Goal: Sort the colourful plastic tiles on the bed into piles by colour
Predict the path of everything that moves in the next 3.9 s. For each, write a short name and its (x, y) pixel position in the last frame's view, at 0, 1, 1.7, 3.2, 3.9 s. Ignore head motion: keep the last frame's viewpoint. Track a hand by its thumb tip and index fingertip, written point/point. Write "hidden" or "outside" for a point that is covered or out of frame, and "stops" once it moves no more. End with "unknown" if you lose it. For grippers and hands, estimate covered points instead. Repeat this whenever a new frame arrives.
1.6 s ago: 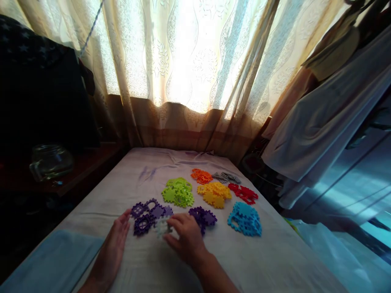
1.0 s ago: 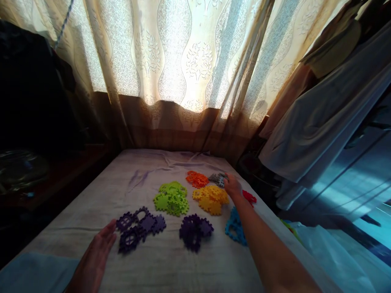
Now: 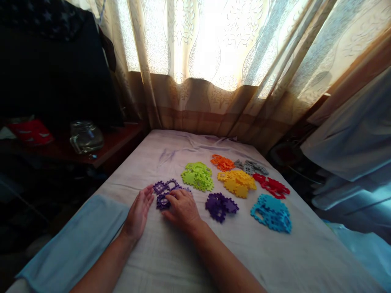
solid purple tile: (178, 191) (178, 191) (210, 199) hidden hidden
solid purple tile: (187, 194) (187, 194) (187, 194) (214, 208) hidden
right hand: (165, 211)/(166, 200) (199, 204)/(197, 199) (208, 205)/(210, 194) (217, 221)/(214, 208) (176, 203)/(176, 200)

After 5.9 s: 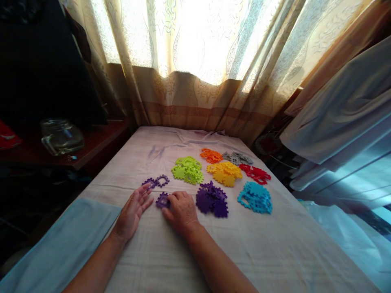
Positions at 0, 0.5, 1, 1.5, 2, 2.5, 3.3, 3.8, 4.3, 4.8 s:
purple window tile: (163, 200) (194, 199) hidden hidden hidden hidden hidden hidden hidden hidden
purple frame tile: (162, 181) (162, 181) (164, 185) (198, 188) hidden hidden hidden hidden hidden hidden
pile of blue tiles: (255, 198) (255, 198) (255, 198) (255, 198) (255, 198) (255, 198) (255, 198) (247, 195) (192, 170) (183, 170)
pile of purple tiles: (212, 199) (212, 199) (212, 199) (212, 199) (212, 199) (212, 199) (212, 199) (212, 199) (182, 197) (173, 206)
pile of green tiles: (188, 170) (188, 170) (188, 170) (188, 170) (188, 170) (188, 170) (188, 170) (188, 170) (180, 165) (173, 163)
left hand: (136, 189)/(147, 187) (127, 188)/(137, 186) (130, 187)/(138, 185) (130, 187)/(138, 186) (127, 187)/(135, 186) (124, 187)/(133, 185) (133, 188)/(137, 187) (147, 181)/(148, 180) (181, 178)/(174, 169) (172, 169)/(167, 164)
right hand: (165, 208)/(168, 201) (190, 200)/(190, 193) (163, 189)/(164, 189) (196, 191)/(195, 192) (175, 192)/(171, 187) (150, 194)/(151, 188) (235, 202)/(229, 197) (259, 181)/(253, 181) (193, 167)/(196, 162) (257, 164)/(254, 166)

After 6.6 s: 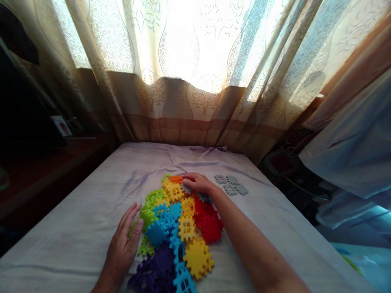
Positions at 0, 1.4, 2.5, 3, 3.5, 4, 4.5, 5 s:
pile of grey tiles: (232, 186) (189, 198) hidden hidden hidden hidden hidden hidden
heap of mixed-colour tiles: hidden (167, 223) (155, 235) (145, 269) (150, 245) (152, 221) (158, 215) (152, 238)
left hand: (139, 221)/(140, 208) (161, 246)/(149, 213) (147, 196)/(144, 188) (122, 264)/(127, 212) outside/(136, 230) (130, 242)/(137, 207) (142, 179)/(138, 174) (154, 195)/(157, 181)
right hand: (182, 180)/(180, 179) (178, 209)/(175, 204) (157, 188)/(159, 190) (163, 243)/(166, 212) (162, 284)/(170, 231) (184, 213)/(179, 183) (173, 173)/(178, 171) (151, 198)/(151, 186)

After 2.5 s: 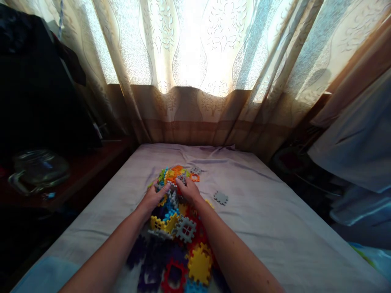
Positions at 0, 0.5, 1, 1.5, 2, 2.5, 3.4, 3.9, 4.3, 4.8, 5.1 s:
heap of mixed-colour tiles: (176, 216) (174, 231) (174, 220) (175, 203) (175, 204) (175, 216) (171, 217) (172, 214) (162, 209) (159, 208) (163, 210)
left hand: (169, 184)/(165, 179) (160, 223)/(156, 195) (172, 253)/(162, 209) (161, 215)/(162, 192) (162, 173)/(157, 170) (175, 182)/(175, 174) (159, 253)/(152, 222) (162, 250)/(161, 215) (150, 219)/(140, 197) (165, 244)/(164, 217) (161, 234)/(158, 212)
right hand: (175, 180)/(177, 182) (186, 214)/(185, 196) (184, 250)/(189, 212) (199, 199)/(193, 176) (186, 169)/(191, 167) (172, 186)/(170, 177) (161, 206)/(162, 184) (207, 192)/(214, 185) (177, 176)/(178, 168) (164, 184)/(164, 177) (192, 171)/(193, 167)

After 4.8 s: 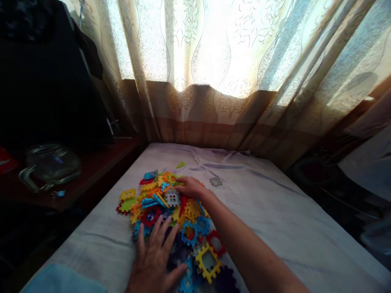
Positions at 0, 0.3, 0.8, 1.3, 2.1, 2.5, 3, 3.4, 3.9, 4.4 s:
heap of mixed-colour tiles: (171, 216) (175, 217) (174, 221) (160, 205) (158, 209) stops
blue window tile: hidden (180, 266) (180, 266) (180, 266) (180, 266) (175, 274) outside outside (234, 278) (245, 264)
left hand: (178, 259)/(179, 228) (175, 247)/(172, 221) (168, 250)/(164, 223) (164, 255)/(148, 226) (162, 254)/(153, 227) (133, 256)/(136, 232) (125, 283)/(140, 272) (120, 278)/(133, 259) (141, 213)/(140, 203) (147, 201)/(140, 197)
right hand: (176, 188)/(175, 181) (206, 177)/(207, 172) outside/(219, 243) (172, 232)/(178, 196) (190, 203)/(188, 192) (183, 290)/(176, 261) outside outside/(177, 282) (236, 260)/(227, 250) (255, 251)/(243, 234)

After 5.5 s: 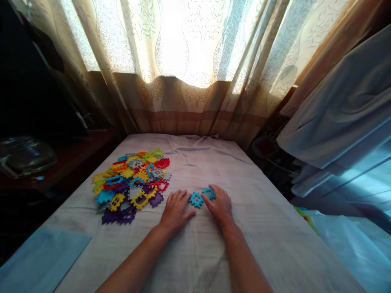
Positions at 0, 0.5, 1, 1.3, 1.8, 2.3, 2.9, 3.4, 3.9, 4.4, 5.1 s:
blue cut-out tile: (196, 199) (205, 192) stops
solid blue tile: (105, 197) (106, 197) (106, 197) (110, 195) (155, 210) (212, 191) (208, 192) stops
blue plastic tile: hidden hidden hidden hidden hidden hidden (138, 171) (147, 176) (212, 185) (205, 186) (205, 186)
left hand: (192, 210)/(191, 195) (116, 204)/(119, 195) (104, 203)/(104, 197) (107, 200)/(107, 196) (150, 212)/(154, 206) (113, 202)/(116, 196) (108, 199)/(106, 190) (108, 198)/(107, 190) (109, 197)/(107, 190) (98, 200)/(97, 192) (98, 199)/(96, 191)
right hand: (204, 194)/(208, 186) (203, 196)/(204, 190) (205, 195)/(205, 189) (205, 191)/(203, 186) (163, 212)/(159, 214) (220, 188)/(223, 182) (141, 181)/(132, 176) (158, 176)/(157, 176) (221, 188)/(216, 184) (150, 184)/(145, 183) (145, 171)/(145, 169)

